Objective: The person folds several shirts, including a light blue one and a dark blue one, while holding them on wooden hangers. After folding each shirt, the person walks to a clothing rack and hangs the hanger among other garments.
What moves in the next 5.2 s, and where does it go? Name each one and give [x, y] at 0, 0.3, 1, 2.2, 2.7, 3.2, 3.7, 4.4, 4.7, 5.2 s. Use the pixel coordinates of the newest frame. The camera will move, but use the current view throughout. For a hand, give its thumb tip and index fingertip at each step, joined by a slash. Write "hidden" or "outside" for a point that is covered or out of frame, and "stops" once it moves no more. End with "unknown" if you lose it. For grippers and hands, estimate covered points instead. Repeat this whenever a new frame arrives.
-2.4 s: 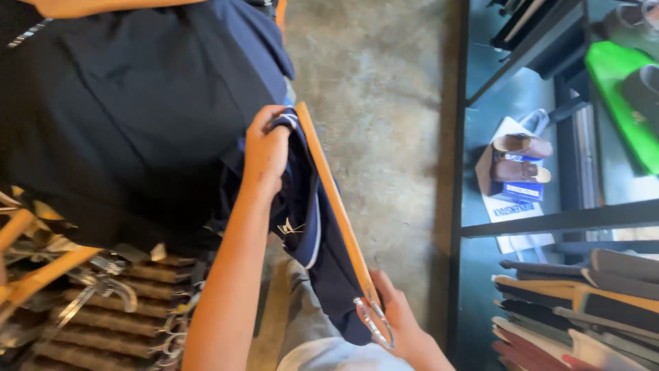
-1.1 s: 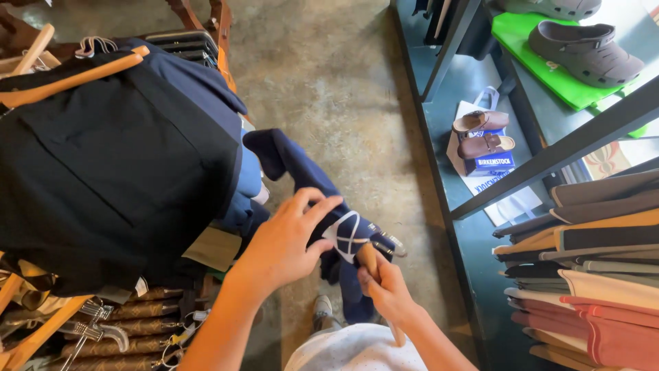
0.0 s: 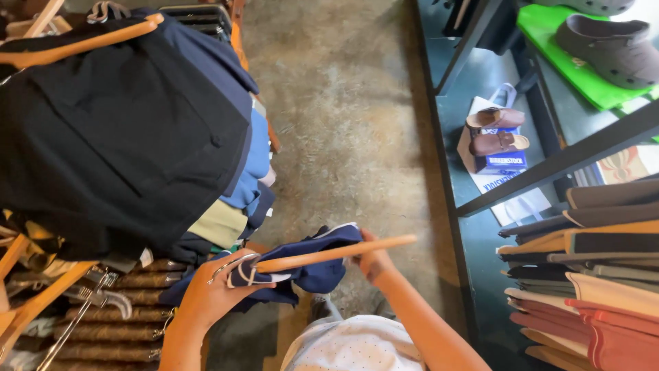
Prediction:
navy polo shirt with white-trimmed collar: [309, 263] [316, 266] [290, 293] [324, 272] [312, 273] [331, 257] [333, 262] [307, 243] [319, 244] [340, 268]
wooden hanger: [299, 261] [283, 292] [333, 310] [299, 277] [288, 286] [331, 274] [336, 263] [354, 224] [359, 233] [362, 254]
left hand: [268, 286]/[257, 256] [257, 323]/[246, 298] [301, 333]/[292, 297] [264, 297]/[267, 270] [255, 309]/[258, 282] [309, 295]/[313, 266] [315, 286]/[309, 251] [245, 240]/[228, 208] [250, 228]/[247, 207] [287, 248]/[288, 236]
right hand: [357, 237]/[352, 231] [375, 231]/[362, 233] [321, 273]/[323, 258] [425, 251]/[368, 245] [393, 266]/[375, 249] [358, 261]/[373, 225] [372, 263]/[361, 240] [404, 235]/[398, 219] [410, 239]/[403, 222] [411, 255]/[403, 238]

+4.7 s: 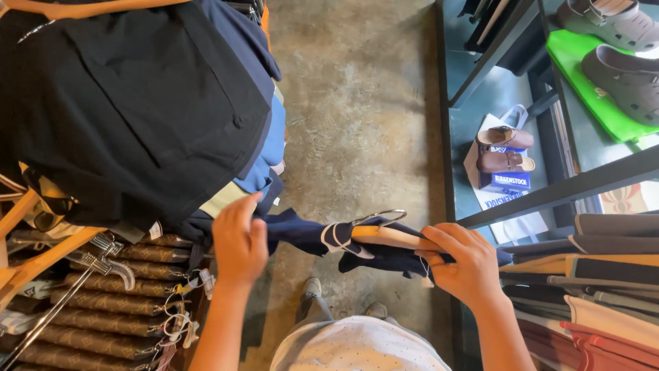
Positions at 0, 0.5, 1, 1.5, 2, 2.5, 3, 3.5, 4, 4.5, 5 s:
navy polo shirt with white-trimmed collar: [340, 242] [356, 267] [363, 249] [378, 231] [405, 239] [427, 257] [436, 318] [434, 357] outside outside outside
wooden hanger: [379, 235] [379, 257] [366, 243] [385, 216] [408, 203] [428, 239] [436, 301] [432, 365] outside outside outside
left hand: [272, 218]/[269, 197] [303, 242]/[304, 230] [347, 264]/[341, 228] [324, 236]/[325, 199] [352, 223]/[349, 192] [370, 253]/[370, 224] [391, 315]/[382, 283] outside/[384, 370] outside outside outside
right hand: [430, 247]/[426, 229] [428, 263]/[423, 245] [430, 264]/[422, 236] [421, 245]/[427, 222] [454, 248]/[449, 203] [447, 271]/[460, 225] [484, 278]/[502, 250] outside/[493, 369] outside outside outside

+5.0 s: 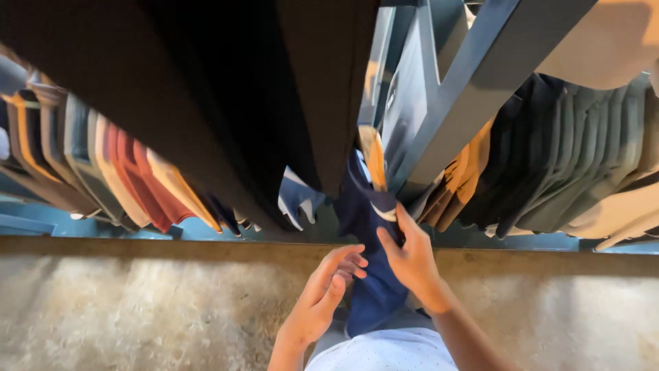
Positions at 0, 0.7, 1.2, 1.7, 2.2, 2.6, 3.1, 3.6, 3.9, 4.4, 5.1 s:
navy polo shirt with white-trimmed collar: [371, 253] [346, 150] [358, 167] [310, 207] [310, 207] hidden hidden hidden hidden hidden hidden
wooden hanger: [373, 155] [352, 64] [362, 115] hidden hidden hidden hidden hidden hidden hidden hidden
left hand: [342, 277]/[361, 248] [354, 220]/[377, 197] [367, 242]/[379, 223] [353, 281]/[353, 258] outside outside outside outside outside outside outside
right hand: [381, 229]/[390, 200] [350, 132]/[365, 105] [332, 158]/[343, 125] [295, 182]/[310, 151] outside outside outside outside outside outside outside

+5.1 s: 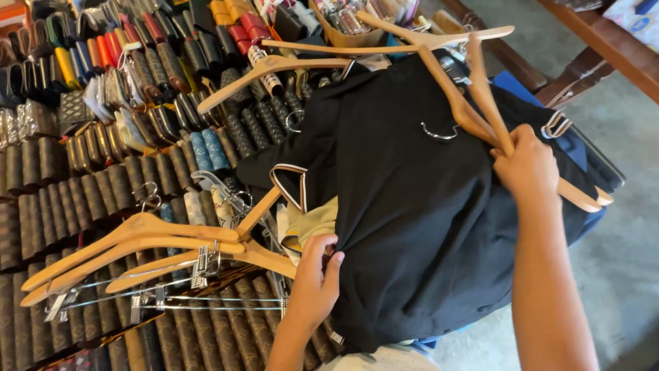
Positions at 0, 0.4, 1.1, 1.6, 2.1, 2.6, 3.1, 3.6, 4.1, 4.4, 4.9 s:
black polo shirt with striped trim: [422, 216] [436, 233] [459, 208] [458, 210] [442, 240] [454, 243] [390, 280] [419, 331] outside outside outside
wooden hanger: [484, 98] [375, 108] [234, 170] [287, 91] [332, 221] [401, 177] [483, 232] outside outside outside outside
wooden hanger: [468, 118] [411, 128] [222, 230] [222, 230] [222, 230] [222, 230] [222, 230] [222, 230] hidden hidden hidden
left hand: [340, 255]/[335, 240] [334, 294]/[334, 276] [341, 338]/[343, 325] [337, 319]/[338, 310] [326, 241]/[330, 239] outside/[398, 357] [330, 253]/[325, 240] [440, 313]/[453, 311] outside outside outside
right hand: [493, 153]/[511, 143] [430, 171]/[444, 161] [282, 207]/[296, 198] [351, 177]/[360, 171] [360, 323]/[366, 317] [387, 260]/[415, 244] [437, 325]/[439, 296] outside unknown

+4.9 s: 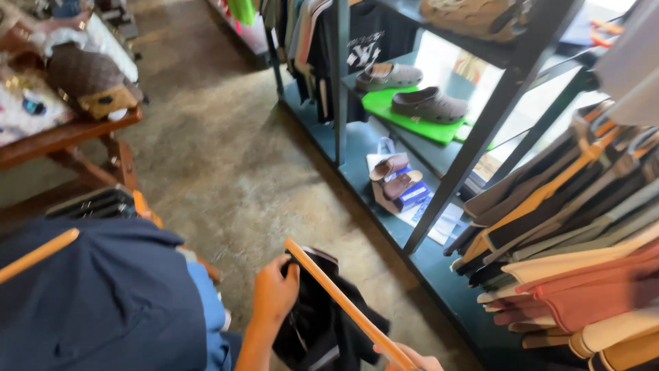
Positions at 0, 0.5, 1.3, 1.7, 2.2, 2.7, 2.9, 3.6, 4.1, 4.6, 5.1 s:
black polo shirt with striped trim: [324, 314] [262, 292] [282, 335] [276, 347] [294, 349] [301, 340] [305, 345] [311, 345] [305, 358] [326, 354] [325, 310]
wooden hanger: [366, 325] [346, 322] [298, 289] [295, 302] [283, 348] [282, 359] [281, 365] [307, 354] [297, 344] [305, 328] [299, 281]
left hand: [296, 265]/[291, 260] [276, 258]/[273, 249] [261, 311]/[260, 284] [253, 343]/[251, 310] outside/[246, 366] outside/[245, 367] outside/[244, 370] outside/[283, 354] outside/[273, 332] [289, 363]/[259, 305] [310, 289]/[311, 280]
right hand: [391, 362]/[382, 342] outside/[344, 357] [324, 348]/[317, 336] [326, 314]/[329, 305] [368, 272]/[344, 272] [385, 264]/[348, 267] [381, 281]/[363, 270] [340, 339]/[334, 303] [334, 349]/[316, 320] [343, 344]/[336, 308] [327, 322]/[328, 314]

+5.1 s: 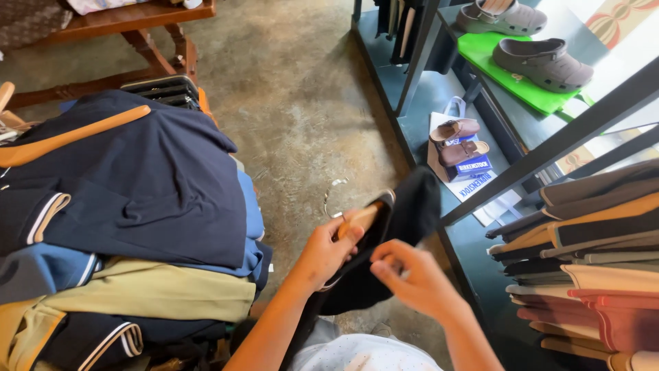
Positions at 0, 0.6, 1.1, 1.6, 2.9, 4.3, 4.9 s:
black polo shirt with striped trim: [376, 258] [367, 205] [356, 210] [398, 250] [312, 272] outside outside
wooden hanger: [355, 224] [355, 163] [390, 187] [401, 214] [386, 269] outside outside
left hand: [367, 234]/[366, 225] [342, 165]/[348, 152] [382, 190]/[387, 175] [380, 209]/[392, 202] [382, 280]/[379, 275] outside outside
right hand: [377, 269]/[377, 262] [419, 224]/[435, 194] [417, 217]/[431, 180] [438, 256]/[450, 245] [417, 239]/[452, 206] outside outside

